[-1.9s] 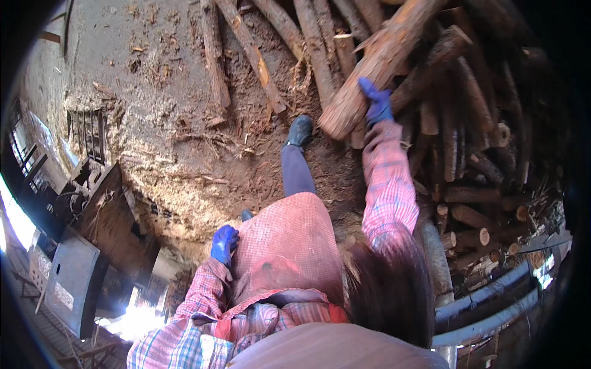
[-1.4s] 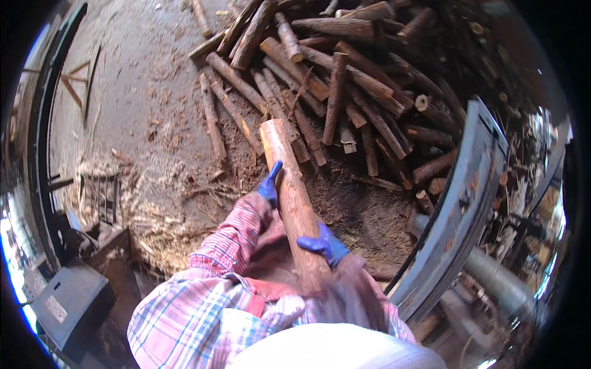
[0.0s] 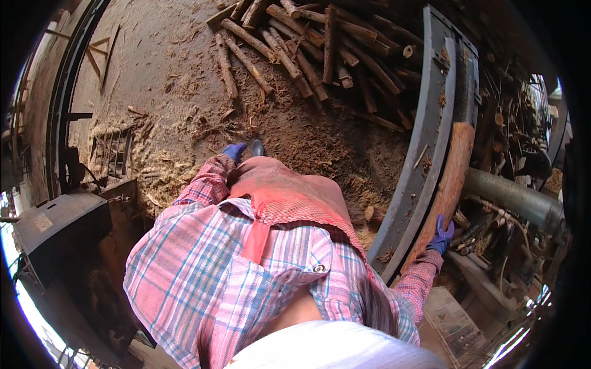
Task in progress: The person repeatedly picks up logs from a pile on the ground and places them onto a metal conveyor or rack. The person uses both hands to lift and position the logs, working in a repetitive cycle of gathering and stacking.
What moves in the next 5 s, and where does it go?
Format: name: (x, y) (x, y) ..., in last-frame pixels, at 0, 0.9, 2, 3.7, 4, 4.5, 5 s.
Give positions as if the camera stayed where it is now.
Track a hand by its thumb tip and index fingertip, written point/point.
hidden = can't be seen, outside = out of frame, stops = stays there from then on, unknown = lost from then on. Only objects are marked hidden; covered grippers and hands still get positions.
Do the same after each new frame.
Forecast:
thick rough-barked log: (256, 11) (256, 11) (260, 6) (449, 186) (433, 135) stops
left hand: (247, 145)/(246, 150) (247, 95)/(249, 100) (198, 127)/(199, 135) (286, 91)/(277, 89) (270, 89)/(264, 91) (241, 97)/(243, 102) (249, 115)/(250, 123)
right hand: (438, 215)/(450, 218) (339, 113)/(344, 116) (258, 20)/(263, 24) (432, 200)/(455, 199) (381, 103)/(396, 93) (311, 60)/(318, 48) (303, 41)/(309, 27)

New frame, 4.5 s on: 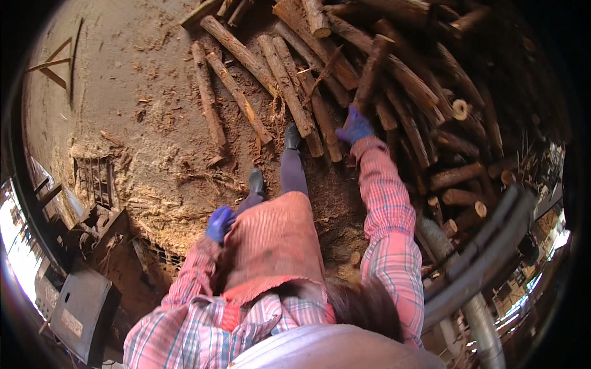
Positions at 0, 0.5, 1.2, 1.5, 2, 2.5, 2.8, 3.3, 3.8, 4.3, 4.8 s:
thick orange-brown log: (316, 44) (338, 51) (325, 289) outside (403, 349) outside stops
patchy-barked log: (315, 16) (315, 16) (315, 16) (315, 16) (315, 16) (315, 16) (315, 16) (314, 5) (281, 102) outside outside
left hand: (227, 208)/(231, 210) (241, 208)/(242, 209) (320, 230)/(345, 226) (419, 368)/(434, 353) (322, 297)/(319, 284) (261, 252)/(259, 242) (226, 232)/(230, 233) (249, 232)/(252, 235) (257, 169)/(233, 136) outside/(383, 349) outside
right hand: (338, 132)/(355, 106) (334, 66)/(349, 43) (318, 321)/(323, 284) outside/(395, 356) (381, 336)/(405, 339) (321, 309)/(339, 296) (327, 215)/(341, 194) (321, 21)/(339, 19) (343, 163)/(324, 159) (336, 338)/(362, 327) (393, 368)/(421, 368)

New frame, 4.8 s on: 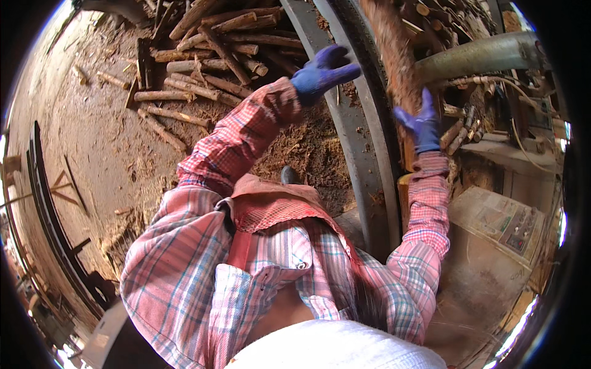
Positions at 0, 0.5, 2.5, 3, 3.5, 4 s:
patchy-barked log: (398, 65) (411, 201) (411, 201) (411, 201) hidden hidden
dark brown log: (224, 55) (224, 55) (265, 96) (410, 76) (391, 78) hidden
left hand: (354, 67)/(346, 51) (191, 151)/(191, 151) (262, 80)/(257, 77) (401, 103)/(387, 70) (207, 157)/(206, 163) (206, 179)/(207, 179)
right hand: (396, 109)/(423, 87) (327, 71)/(338, 50) (269, 122)/(284, 93) (401, 113)/(417, 94) (388, 110)/(411, 99) (225, 99)/(234, 86)

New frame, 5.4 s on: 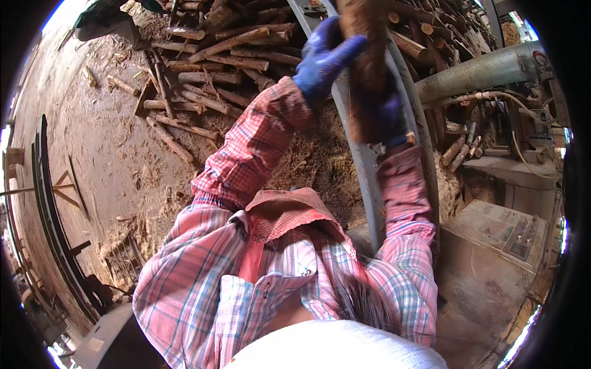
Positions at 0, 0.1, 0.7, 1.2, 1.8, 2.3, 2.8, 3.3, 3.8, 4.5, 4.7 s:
brown bark-covered log: (366, 65) (404, 62) (367, 89) (367, 89) (367, 89) (367, 89) hidden hidden hidden hidden hidden
smooth slim brown log: (231, 96) (231, 96) (231, 96) (231, 96) (218, 112) (246, 44) (365, 39) (389, 72) (352, 34) stops
left hand: (363, 42)/(359, 23) (377, 68)/(366, 47) (203, 198)/(206, 202) (216, 231)/(216, 237) (200, 211)/(203, 213) (248, 49)/(257, 42) (241, 130)/(231, 123) (200, 201)/(204, 203) (206, 169)/(206, 171) (212, 148)/(212, 153) (208, 128)/(205, 136)
right hand: (367, 83)/(370, 63) (393, 87)/(402, 67) (301, 107)/(316, 82) (264, 126)/(269, 116) (249, 139)/(250, 145) (276, 98)/(284, 79) (375, 79)/(392, 62) (405, 115)/(416, 98) (348, 46)/(352, 32) (223, 113)/(229, 99) (222, 114)/(224, 103)

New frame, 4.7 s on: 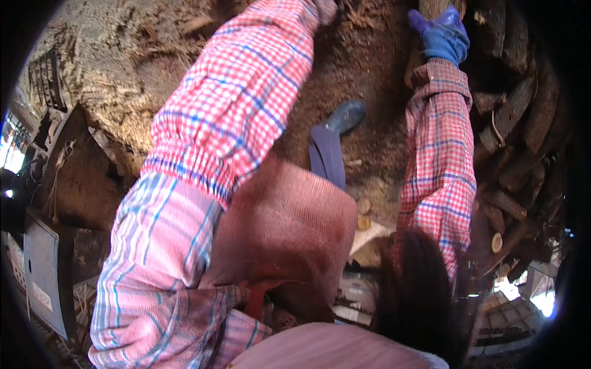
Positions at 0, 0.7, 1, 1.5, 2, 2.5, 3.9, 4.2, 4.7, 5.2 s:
long slim grey-brown log: (441, 13) outside outside outside outside outside outside outside hidden hidden
thin log with orange peeled patch: (297, 15) outside outside outside outside outside outside outside outside outside
left hand: outside (265, 319)/(269, 312) outside outside outside outside outside outside outside (167, 236)/(164, 224)
right hand: (411, 23)/(444, 20) (339, 364)/(360, 348) outside (398, 352)/(405, 350) (341, 350)/(343, 350) (323, 338)/(326, 339) outside outside (396, 363)/(405, 360) outside

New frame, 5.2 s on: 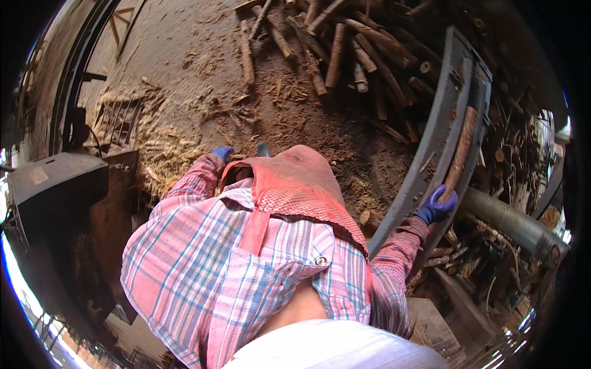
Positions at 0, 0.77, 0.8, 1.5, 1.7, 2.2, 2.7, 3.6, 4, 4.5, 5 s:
thin log with orange peeled patch: (459, 155) hidden hidden hidden hidden (398, 240) stops
knotty log with branch stubs: (313, 66) (313, 66) (313, 66) (296, 59) (293, 67) (362, 63) (469, 148) (449, 201) (445, 224) (449, 272) (449, 272)
tan log with peeled end: (247, 54) (247, 54) (247, 54) (265, 66) (269, 70) (266, 101) (276, 110) (461, 125) (435, 179) (423, 207) (442, 204)
left hand: (230, 160)/(233, 150) (249, 113)/(247, 118) (248, 111)/(245, 116) (266, 92)/(268, 97) (265, 93)/(271, 103) (259, 109)/(263, 118) (273, 110)/(278, 123) (483, 160)/(490, 150) (389, 180)/(395, 166) (392, 205)/(386, 213) (426, 207)/(419, 207)
right hand: (441, 183)/(452, 189) (321, 123)/(329, 120) (317, 111)/(327, 108) (305, 82)/(294, 88) (295, 92)/(287, 100) (369, 110)/(354, 101) (447, 174)/(452, 174) (406, 223)/(429, 225) (400, 240)/(425, 240) (415, 205)/(412, 198) (378, 192)/(392, 196)

